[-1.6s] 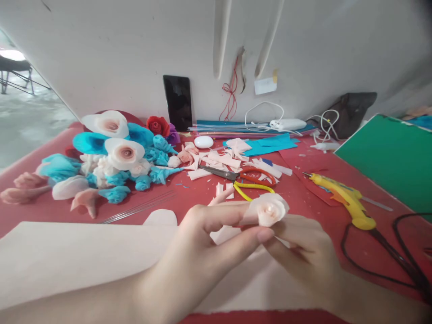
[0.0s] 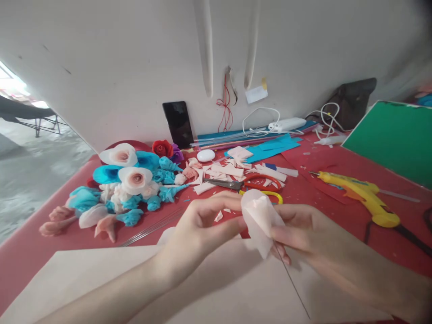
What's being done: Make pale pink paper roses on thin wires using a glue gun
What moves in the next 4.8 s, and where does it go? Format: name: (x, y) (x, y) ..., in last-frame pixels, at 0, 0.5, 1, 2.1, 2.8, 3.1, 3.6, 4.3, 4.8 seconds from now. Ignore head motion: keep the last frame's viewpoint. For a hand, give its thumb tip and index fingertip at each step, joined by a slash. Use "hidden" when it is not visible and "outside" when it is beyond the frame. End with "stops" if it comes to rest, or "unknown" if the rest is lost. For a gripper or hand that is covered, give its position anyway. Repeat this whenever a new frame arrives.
pale pink paper rose on wire: (261, 219) (260, 224) (261, 231) (253, 250) (253, 248) (256, 251) (248, 239) (202, 169) (229, 198)
left hand: (250, 218)/(259, 215) (269, 246)/(273, 245) (270, 254)/(270, 253) (261, 253)/(266, 251) (257, 248)/(259, 258) (256, 265)/(275, 235) (241, 241)/(257, 241) (211, 173)/(205, 169) (241, 205)/(232, 198)
right hand: (260, 229)/(261, 246) (259, 242)/(258, 257) (259, 252)/(260, 254) (263, 254)/(268, 254) (272, 239)/(277, 248) (273, 244)/(274, 251) (274, 260)/(278, 275) (283, 190)/(283, 188) (285, 183)/(273, 167)

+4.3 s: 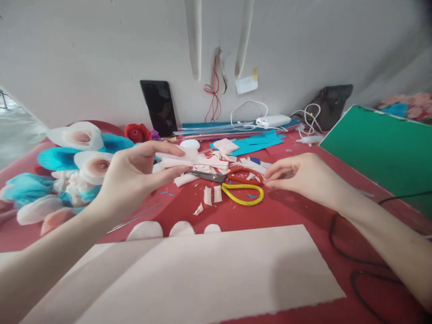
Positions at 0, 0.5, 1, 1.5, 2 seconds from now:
pale pink paper rose on wire: (180, 158) (208, 191) (211, 198) (202, 196) (220, 228)
left hand: (190, 163)/(182, 158) (220, 199)/(211, 191) (219, 207)/(212, 201) (208, 204)/(205, 200) (220, 232)/(224, 235)
right hand: (265, 184)/(264, 183) (267, 177)/(256, 161) (262, 169)/(257, 160) (269, 163)/(258, 153) (299, 141)/(280, 136)

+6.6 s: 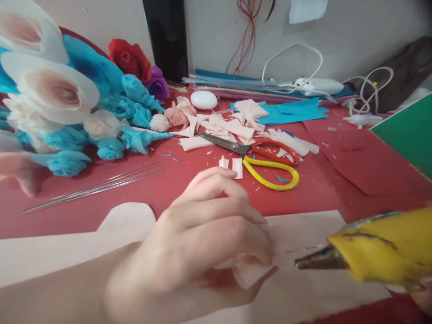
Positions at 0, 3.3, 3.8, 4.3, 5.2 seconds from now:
pale pink paper rose on wire: (253, 268) (260, 238) (255, 228) (251, 224) (256, 228)
yellow glue gun: hidden hidden (377, 164) (385, 177) (385, 177)
left hand: (263, 236)/(280, 267) (265, 242)/(262, 250) (255, 231)/(255, 242) (255, 229)/(253, 236) (249, 230)/(258, 244)

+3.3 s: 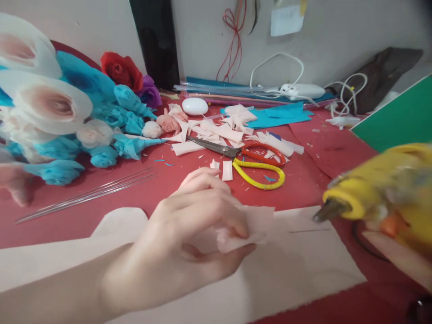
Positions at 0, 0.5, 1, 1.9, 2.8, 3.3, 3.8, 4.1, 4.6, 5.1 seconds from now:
pale pink paper rose on wire: (243, 232) (239, 224) (236, 221) (240, 224) (242, 223) (242, 223) (243, 217) (242, 210) (237, 187) (255, 189)
yellow glue gun: hidden (355, 162) (362, 174) stops
left hand: (248, 237)/(243, 242) (240, 227)/(238, 236) (240, 225)/(237, 231) (235, 227)/(241, 238) (238, 231)/(243, 235) (242, 236)/(248, 237) (248, 232)/(247, 224) (250, 227)/(250, 206) (256, 206)/(240, 162) (282, 222)/(298, 241)

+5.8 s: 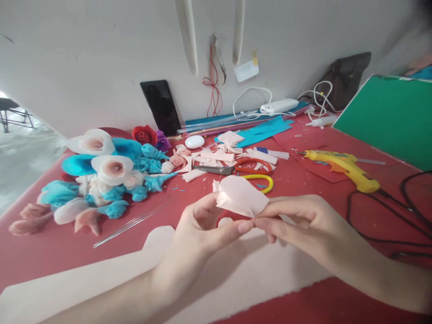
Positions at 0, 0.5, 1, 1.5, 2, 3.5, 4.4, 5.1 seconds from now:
pale pink paper rose on wire: (240, 196) (244, 200) (245, 202) (225, 176) hidden (216, 189) (207, 176) (211, 176)
left hand: (252, 223)/(255, 209) (250, 223)/(253, 229) (250, 223)/(254, 234) (230, 193)/(228, 205) unknown
right hand: (253, 219)/(256, 240) (257, 225)/(252, 244) (253, 229)/(246, 239) (252, 220)/(252, 240) (283, 163)/(277, 169) (252, 205)/(226, 198) (256, 166)/(256, 170) (250, 178)/(252, 165)

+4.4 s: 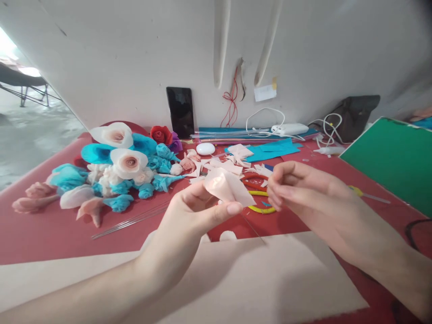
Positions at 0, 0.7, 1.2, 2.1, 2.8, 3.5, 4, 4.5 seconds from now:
pale pink paper rose on wire: (227, 187) (230, 188) (230, 187) (231, 191) (230, 192) (236, 215) (243, 208) (239, 206)
left hand: (243, 205)/(241, 205) (240, 203)/(232, 206) (239, 199)/(235, 200) (245, 205)/(243, 203) (245, 204)/(242, 202) (262, 237)/(258, 227) (257, 231)/(266, 238) (250, 223)/(260, 243)
right hand: (275, 186)/(275, 189) (266, 196)/(268, 184) (269, 175)/(264, 171) (274, 178)/(262, 161) (267, 191)/(257, 182) (254, 235)/(245, 244) (258, 228)/(256, 248) (255, 233)/(239, 240)

